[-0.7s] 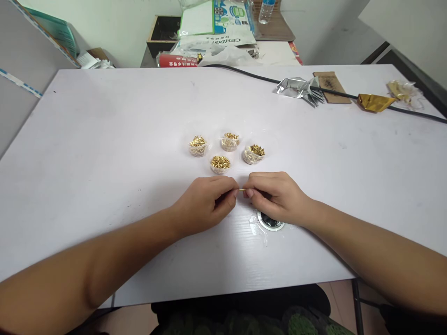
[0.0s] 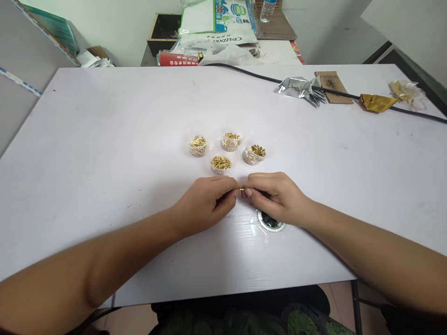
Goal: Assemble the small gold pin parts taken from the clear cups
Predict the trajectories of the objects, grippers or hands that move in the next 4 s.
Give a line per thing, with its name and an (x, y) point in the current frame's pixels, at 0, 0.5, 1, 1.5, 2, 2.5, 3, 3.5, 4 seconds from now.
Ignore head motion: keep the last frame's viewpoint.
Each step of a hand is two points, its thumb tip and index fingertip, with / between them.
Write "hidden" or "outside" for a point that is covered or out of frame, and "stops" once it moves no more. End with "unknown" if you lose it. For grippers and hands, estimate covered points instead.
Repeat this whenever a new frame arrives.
small gold pin: (241, 189) (242, 190) (245, 183) (250, 179) (244, 193) (244, 196) (243, 193) stops
right hand: (248, 191)/(244, 201) (249, 191)/(244, 201) (254, 184)/(253, 198) (254, 178)/(258, 201) (247, 192)/(260, 212) (249, 197)/(253, 213) (249, 197)/(254, 210) stops

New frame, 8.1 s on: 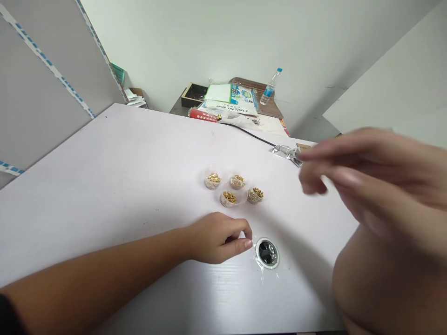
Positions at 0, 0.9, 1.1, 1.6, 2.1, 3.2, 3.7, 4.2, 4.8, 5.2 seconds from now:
small gold pin: hidden hidden hidden hidden hidden hidden hidden hidden (244, 167) (266, 211)
left hand: (249, 245)/(247, 244) (249, 244)/(248, 244) (248, 244)/(247, 244) (249, 244)/(247, 244) (248, 244)/(246, 244) (253, 251)/(253, 246) (243, 167)/(243, 172) (236, 173)/(237, 178) (244, 166)/(242, 169) (265, 211)/(269, 214)
right hand: (328, 186)/(304, 181) (265, 193)/(258, 195) (266, 191)/(258, 195) (262, 190)/(259, 191) (261, 192)/(254, 194) (284, 188)/(285, 190) (245, 227)/(243, 232) (251, 224)/(246, 228) (253, 225)/(251, 230) (272, 219)/(269, 221)

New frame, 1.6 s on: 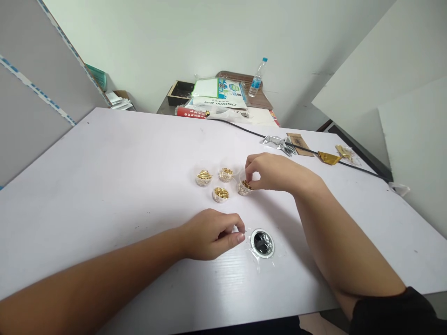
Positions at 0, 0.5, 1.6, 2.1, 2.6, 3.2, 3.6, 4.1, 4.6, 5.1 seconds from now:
small gold pin: hidden hidden hidden hidden hidden (232, 161) (254, 204) (258, 212) (248, 218) (250, 218)
left hand: (241, 238)/(240, 238) (241, 238)/(240, 238) (245, 244)/(245, 239) (231, 162)/(232, 167) (225, 168)/(228, 173) (232, 160)/(231, 164) (252, 203)/(255, 206) (261, 217)/(256, 220) (259, 226)/(251, 226) (253, 223)/(249, 232)
right hand: (253, 183)/(250, 184) (252, 185)/(246, 187) (270, 179)/(271, 180) (238, 221)/(236, 226) (245, 217)/(240, 222) (246, 219)/(244, 223) (261, 210)/(259, 212) (261, 216)/(259, 215) (253, 218)/(251, 222) (254, 217)/(254, 221)

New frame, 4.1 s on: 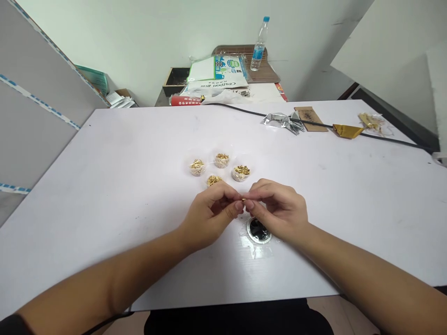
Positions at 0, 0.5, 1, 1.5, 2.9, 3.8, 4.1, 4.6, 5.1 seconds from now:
small gold pin: (243, 200) (236, 206) (239, 205) (235, 198) stops
left hand: (247, 205)/(243, 208) (247, 214)/(240, 213) (242, 210)/(240, 219) (235, 197)/(234, 215) (236, 198)/(236, 215) (233, 201)/(234, 216) (233, 202)/(235, 214) (232, 201)/(234, 214) (231, 204)/(231, 216)
right hand: (246, 203)/(243, 203) (240, 206)/(238, 209) (241, 205)/(243, 208) (238, 197)/(238, 199) stops

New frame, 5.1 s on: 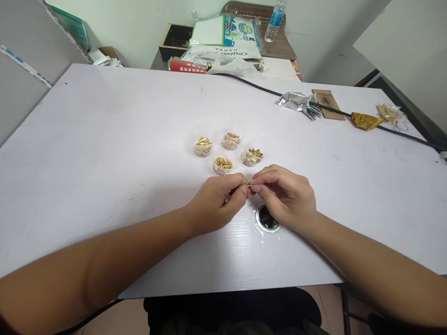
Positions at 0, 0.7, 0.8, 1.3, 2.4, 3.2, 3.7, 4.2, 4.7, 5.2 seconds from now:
left hand: (244, 190)/(242, 202) (245, 190)/(243, 203) (246, 190)/(244, 203) (246, 190)/(248, 202) (246, 189)/(246, 204) (245, 188)/(245, 204) (248, 192)/(246, 207) stops
right hand: (255, 184)/(253, 191) (255, 184)/(253, 190) (255, 183)/(253, 191) (253, 185)/(254, 189) (251, 185)/(253, 188) (249, 186)/(252, 187) (254, 190)/(261, 192) (257, 188)/(260, 190) (256, 192)/(262, 193) (256, 192)/(263, 194)

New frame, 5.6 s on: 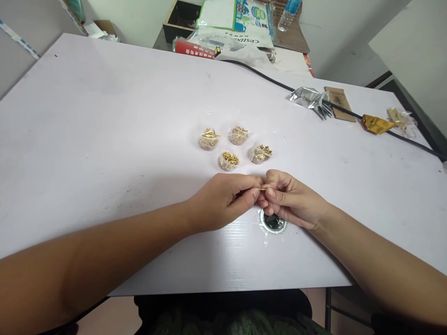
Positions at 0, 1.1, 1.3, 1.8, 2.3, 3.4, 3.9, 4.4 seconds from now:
left hand: (257, 193)/(257, 210) (257, 193)/(257, 207) (257, 194)/(259, 209) (256, 195)/(252, 208) (257, 190)/(254, 203) (251, 188)/(250, 198) (253, 190)/(252, 198) (258, 195)/(255, 205)
right hand: (266, 192)/(275, 195) (266, 191)/(273, 196) (265, 191)/(272, 196) (265, 193)/(273, 196) (272, 185)/(267, 185) (266, 182)/(262, 183) (268, 188)/(265, 189) (269, 191)/(273, 196)

